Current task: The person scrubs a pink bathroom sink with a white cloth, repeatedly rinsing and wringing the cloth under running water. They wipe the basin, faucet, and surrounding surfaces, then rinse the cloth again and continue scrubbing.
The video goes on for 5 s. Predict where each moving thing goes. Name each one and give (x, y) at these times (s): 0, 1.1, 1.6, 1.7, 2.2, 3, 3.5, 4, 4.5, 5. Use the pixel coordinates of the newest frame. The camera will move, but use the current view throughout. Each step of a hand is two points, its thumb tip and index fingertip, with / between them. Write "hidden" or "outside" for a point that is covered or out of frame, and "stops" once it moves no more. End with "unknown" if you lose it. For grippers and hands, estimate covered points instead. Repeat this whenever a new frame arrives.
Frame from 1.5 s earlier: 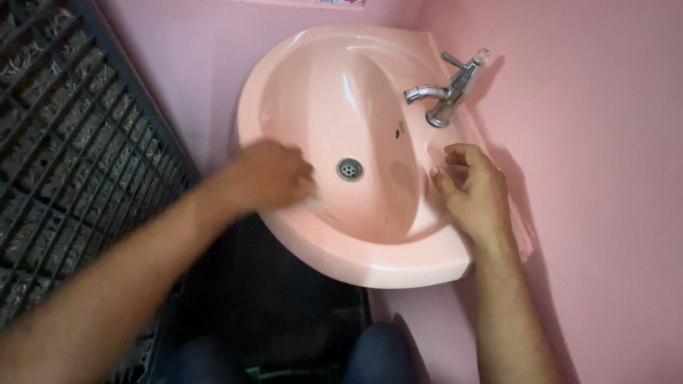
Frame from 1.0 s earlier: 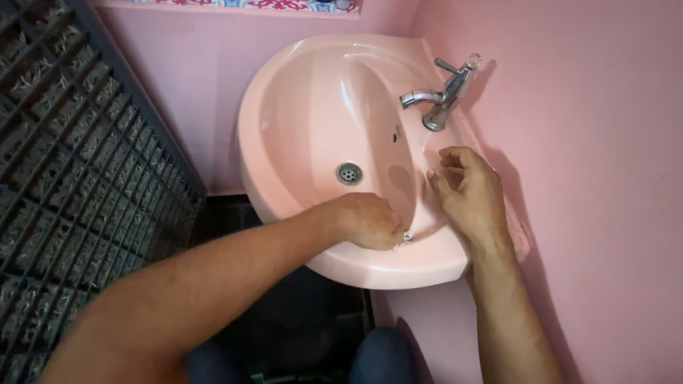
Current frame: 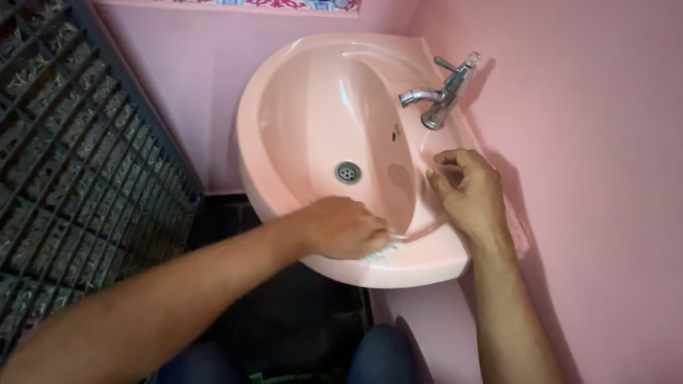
white cloth: (380, 252) (375, 236) (356, 168) (351, 155) (349, 172) (322, 60) (284, 72) (333, 199) (324, 234) (456, 242)
left hand: (387, 241)/(373, 240) (382, 236)/(367, 235) (353, 206)/(365, 188) (339, 185)/(352, 166) (349, 201)/(360, 189) (317, 104)/(333, 81) (278, 122)/(284, 106) (333, 221)/(334, 171) (327, 202)/(321, 156) (387, 237)/(355, 240)
right hand: (431, 174)/(440, 160) (430, 177)/(437, 161) (425, 180)/(431, 163) (425, 180)/(430, 163) (423, 182)/(429, 166) (424, 182)/(430, 166) (425, 181)/(429, 166) (404, 195)/(408, 174) (314, 263)/(311, 214) (440, 265)/(454, 230)

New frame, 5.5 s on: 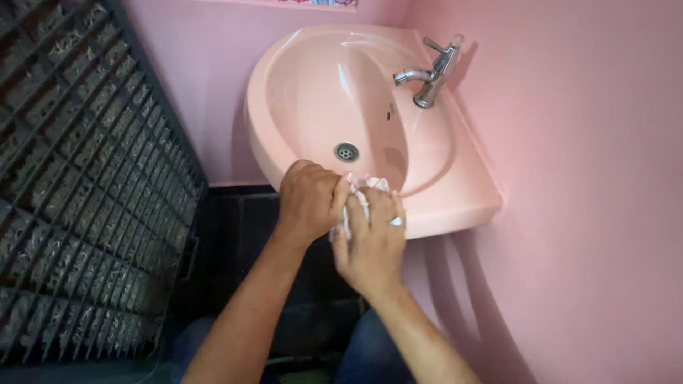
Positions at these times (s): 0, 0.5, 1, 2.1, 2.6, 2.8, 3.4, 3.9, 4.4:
white cloth: (361, 196) (447, 189) (414, 120) (421, 153) (396, 183) (353, 201) (436, 184) (416, 222) (271, 125)
left hand: (350, 176)/(339, 193) (347, 184)/(331, 196) (340, 182)/(326, 195) (342, 184)/(329, 194) (342, 184)/(329, 194) (341, 182)/(330, 193) (358, 187)/(347, 161) (419, 223)/(415, 186) (276, 123)/(278, 111)
right hand: (341, 225)/(351, 195) (446, 197)/(450, 175) (414, 118)/(424, 105) (426, 155)/(427, 128) (397, 188)/(402, 174) (347, 201)/(354, 187) (440, 188)/(443, 172) (513, 138)/(483, 117) (449, 125)/(427, 138)

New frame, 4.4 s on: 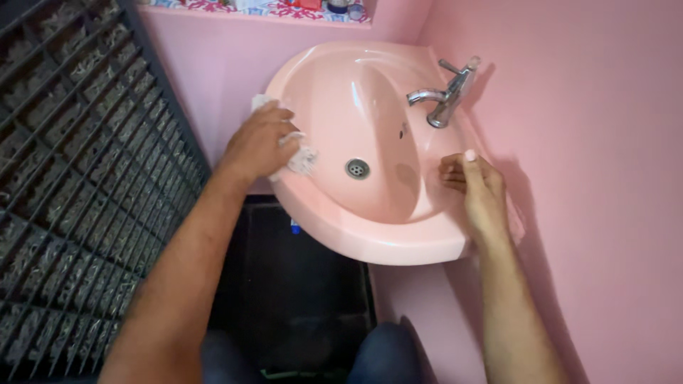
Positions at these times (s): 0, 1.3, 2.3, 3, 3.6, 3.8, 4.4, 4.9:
white cloth: (290, 147) (312, 185) (305, 174) (393, 248) (453, 113) (463, 75) (443, 91) (435, 88)
left hand: (295, 145)/(297, 133) (309, 171)/(310, 161) (306, 163)/(311, 151) (413, 230)/(402, 156) (424, 127)/(439, 73) (423, 119)/(430, 62) (406, 113)/(425, 58) (402, 108)/(422, 55)
right hand: (470, 153)/(447, 164) (451, 162)/(453, 188) (406, 214)/(405, 206) (387, 252)/(379, 209) (463, 111)/(470, 95) (477, 83)/(483, 67) (447, 103)/(453, 79) (432, 113)/(433, 83)

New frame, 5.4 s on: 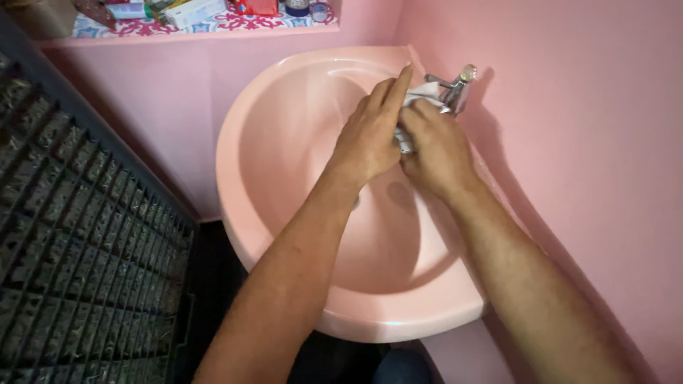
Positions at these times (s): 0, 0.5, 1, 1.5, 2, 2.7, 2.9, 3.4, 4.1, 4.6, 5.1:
white cloth: (418, 107) (447, 74) (500, 39) (466, 103) (441, 169) (399, 148) (382, 123) (416, 149) (418, 130) (413, 149) (385, 108)
left hand: (394, 139)/(408, 65) (396, 140)/(405, 68) (389, 128)/(398, 64) (395, 120)/(398, 64) (389, 127)/(393, 103) (395, 136)/(378, 100) (390, 122)/(372, 96) (425, 136)/(405, 93) (404, 125)/(404, 101) (415, 144)/(405, 113) (385, 119)/(369, 92)
right hand: (405, 143)/(396, 118) (456, 97)/(468, 68) (492, 79)/(503, 43) (463, 120)/(469, 100) (439, 161)/(438, 145) (463, 108)/(446, 102) (461, 107)/(447, 103) (457, 106)/(442, 104) (455, 110)/(438, 105) (448, 120)/(439, 116) (441, 126)/(433, 118)

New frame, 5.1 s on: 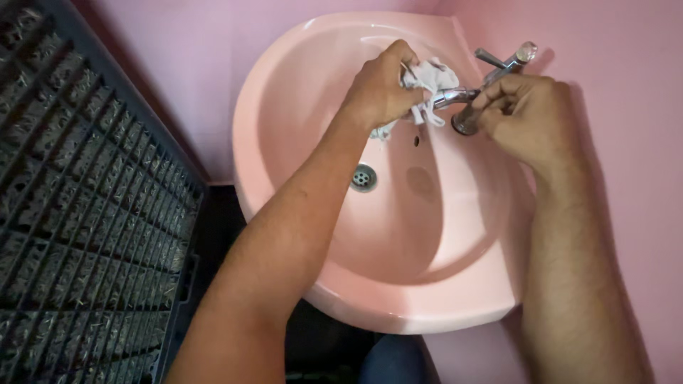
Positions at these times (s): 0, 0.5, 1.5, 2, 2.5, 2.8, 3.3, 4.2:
white cloth: (425, 87) (433, 119) (622, 36) (526, 47) (468, 61) (413, 84) (399, 130) (386, 27)
left hand: (423, 99)/(410, 67) (448, 113)/(443, 91) (480, 109)/(531, 87) (422, 83)/(443, 65) (400, 73)/(416, 69) (397, 70)/(413, 65) (393, 69)/(408, 67) (361, 51)/(376, 45)
right hand: (488, 114)/(480, 103) (443, 142)/(465, 66) (621, 92)/(623, 66) (534, 80)/(532, 53) (461, 100)/(448, 73) (394, 138)/(385, 129) (403, 186)/(398, 156) (366, 75)/(366, 40)

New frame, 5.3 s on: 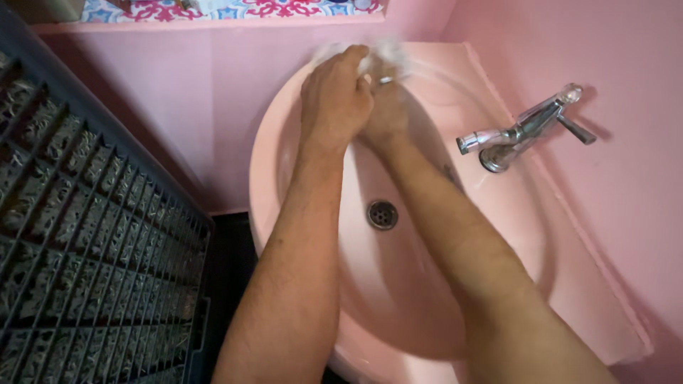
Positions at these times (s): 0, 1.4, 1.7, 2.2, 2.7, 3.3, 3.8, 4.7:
white cloth: (374, 55) (392, 118) (414, 172) (427, 195) (425, 207) (442, 164) (395, 269) (409, 206)
left hand: (360, 78)/(362, 49) (369, 96)/(372, 67) (374, 98)/(379, 69) (415, 138)/(428, 119) (427, 192)/(461, 135) (443, 179)/(438, 166) (437, 245)/(440, 221) (418, 193)/(423, 177)
right hand: (344, 107)/(360, 68) (392, 145)/(383, 118) (427, 233)/(401, 199) (438, 221)/(423, 186) (443, 215)/(434, 184) (414, 251)/(428, 240) (431, 245)/(434, 242) (456, 210)/(476, 218)

